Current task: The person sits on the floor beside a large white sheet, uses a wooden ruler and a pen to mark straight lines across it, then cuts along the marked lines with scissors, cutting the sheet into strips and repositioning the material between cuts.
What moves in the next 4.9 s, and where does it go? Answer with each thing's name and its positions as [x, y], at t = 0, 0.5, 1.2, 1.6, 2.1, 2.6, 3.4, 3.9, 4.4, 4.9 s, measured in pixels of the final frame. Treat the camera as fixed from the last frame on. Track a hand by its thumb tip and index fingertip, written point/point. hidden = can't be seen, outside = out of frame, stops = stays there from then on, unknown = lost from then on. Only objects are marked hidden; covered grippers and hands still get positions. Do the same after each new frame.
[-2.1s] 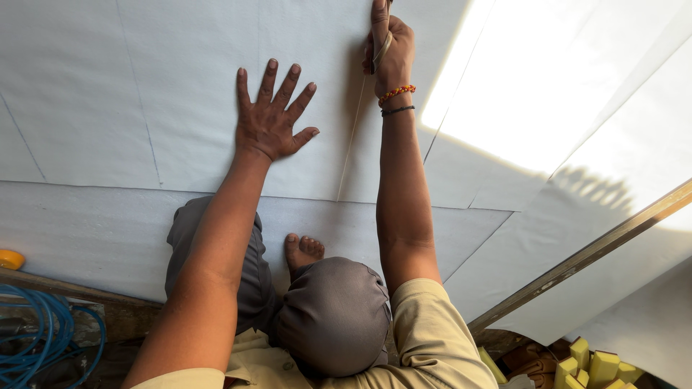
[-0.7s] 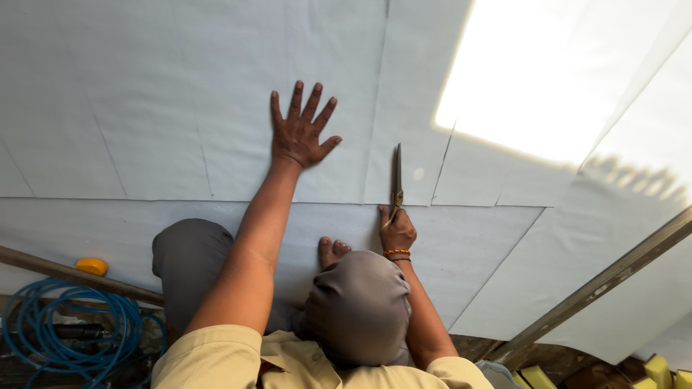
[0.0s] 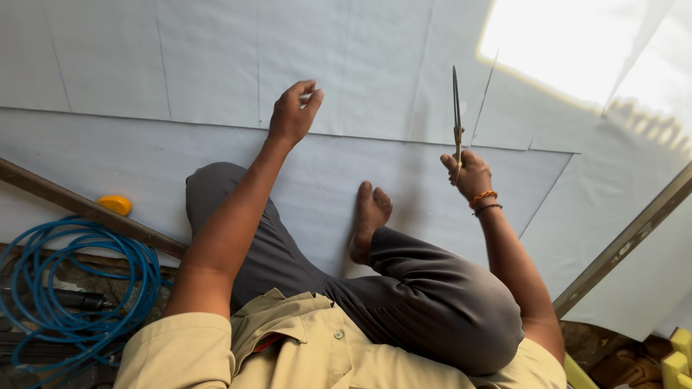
large scissors with brass handles: [458, 130] [427, 137] [363, 126] [364, 118] [357, 156] [339, 190] [342, 186] [342, 175] [336, 174] [338, 161]
left hand: [321, 91]/[312, 84] [323, 136]/[318, 135] [222, 46]/[186, 9] [217, 41]/[183, 5] [291, 77]/[285, 72] [314, 124]/[318, 132] [321, 128]/[325, 135] [329, 124]/[329, 132] [336, 122]/[328, 135] [337, 125]/[330, 137]
right hand: [440, 155]/[452, 167] [417, 163]/[420, 182] [351, 144]/[362, 164] [351, 135]/[358, 156] [346, 173]/[348, 190] [328, 204]/[329, 221] [330, 196]/[329, 214] [332, 188]/[331, 205] [327, 186]/[326, 203] [329, 173]/[327, 192]

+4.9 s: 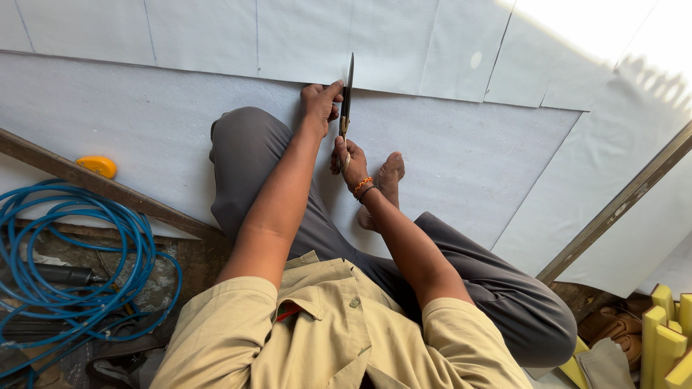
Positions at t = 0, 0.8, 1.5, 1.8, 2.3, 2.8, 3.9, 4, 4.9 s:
large scissors with brass handles: [345, 117] [344, 111] [343, 114] [342, 119] [345, 98] [346, 89] [347, 88] [349, 78] [351, 58]
right hand: [336, 130]/[333, 151] [336, 124]/[335, 147] [332, 128]/[334, 150] [334, 133]/[331, 154] [339, 111]/[334, 134] [339, 100]/[333, 124] [341, 99]/[333, 123] [343, 88]/[335, 114] [341, 71]/[340, 100]

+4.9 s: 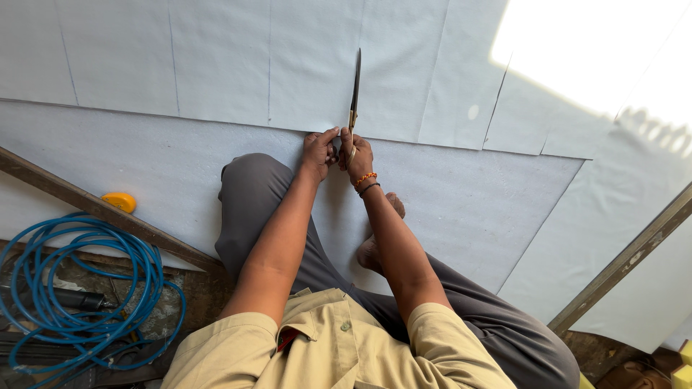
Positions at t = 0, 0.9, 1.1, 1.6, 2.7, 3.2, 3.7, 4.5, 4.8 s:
large scissors with brass handles: [353, 111] [354, 96] [354, 96] [355, 98] [358, 76] [360, 61] [365, 37] [364, 53] [366, 24]
left hand: [340, 122]/[333, 137] [337, 123]/[332, 133] [335, 124]/[336, 141] [307, 38]/outside [304, 44]/[292, 4] stops
right hand: [342, 122]/[341, 148] [342, 106]/[343, 132] [345, 106]/[343, 132] [347, 110]/[344, 133] [352, 90]/[349, 116] [351, 75]/[353, 104] [358, 49]/[356, 81] [360, 65]/[356, 97] [363, 35]/[359, 70]

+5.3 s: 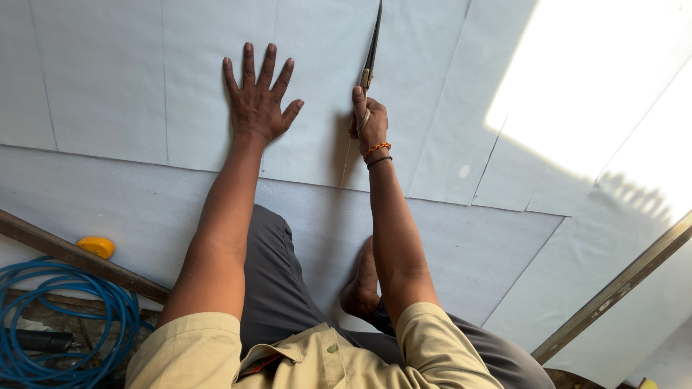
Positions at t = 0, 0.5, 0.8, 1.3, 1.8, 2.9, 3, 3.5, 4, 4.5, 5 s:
large scissors with brass handles: [368, 72] [367, 78] [367, 82] [370, 57] [372, 45] [379, 15] [380, 7] outside outside outside [368, 124]
right hand: [356, 83]/[356, 114] [362, 89]/[356, 118] [362, 96]/[355, 124] [366, 67]/[359, 98] [361, 52]/[359, 85] [368, 14]/[366, 59] [375, 8]/[367, 51] outside/[371, 38] outside/[381, 15] outside/[378, 29] [352, 138]/[351, 161]

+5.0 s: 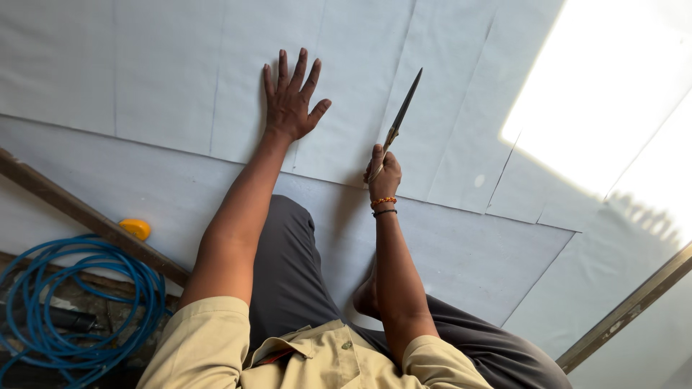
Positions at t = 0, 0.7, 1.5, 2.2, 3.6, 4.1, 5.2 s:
large scissors with brass handles: [393, 132] [369, 156] [336, 202] [285, 226] [289, 204] [290, 197] [291, 196]
left hand: [331, 99]/[317, 57] [214, 250]/[186, 232] [199, 237]/[181, 227] [253, 171]/[258, 172] [289, 162]/[289, 172] stops
right hand: [378, 143]/[374, 166] [354, 168]/[362, 186] [323, 211]/[333, 225] [270, 232]/[272, 252] [278, 213]/[276, 231] [280, 204]/[279, 222] [277, 205]/[280, 226]

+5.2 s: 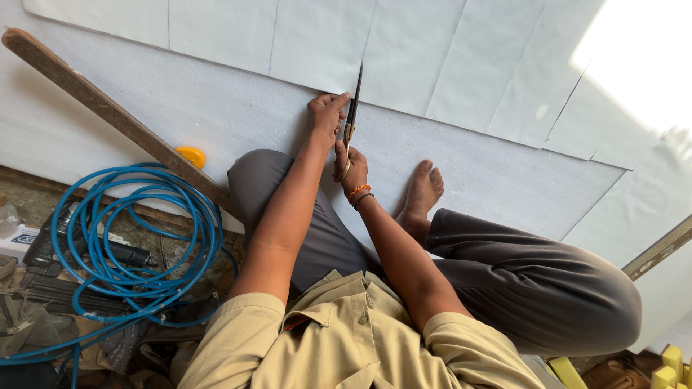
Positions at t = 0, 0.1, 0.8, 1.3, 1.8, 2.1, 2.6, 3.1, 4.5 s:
large scissors with brass handles: [349, 126] [350, 124] [356, 97] [357, 92] [363, 71] [361, 72] [359, 94] [367, 54] [372, 36]
right hand: [336, 135]/[336, 159] [339, 132]/[336, 156] [346, 103]/[338, 128] [349, 99]/[341, 126] [354, 74]/[344, 101] [349, 77]/[342, 104] [352, 101]/[344, 127] [361, 57]/[351, 90] [368, 42]/[357, 76]

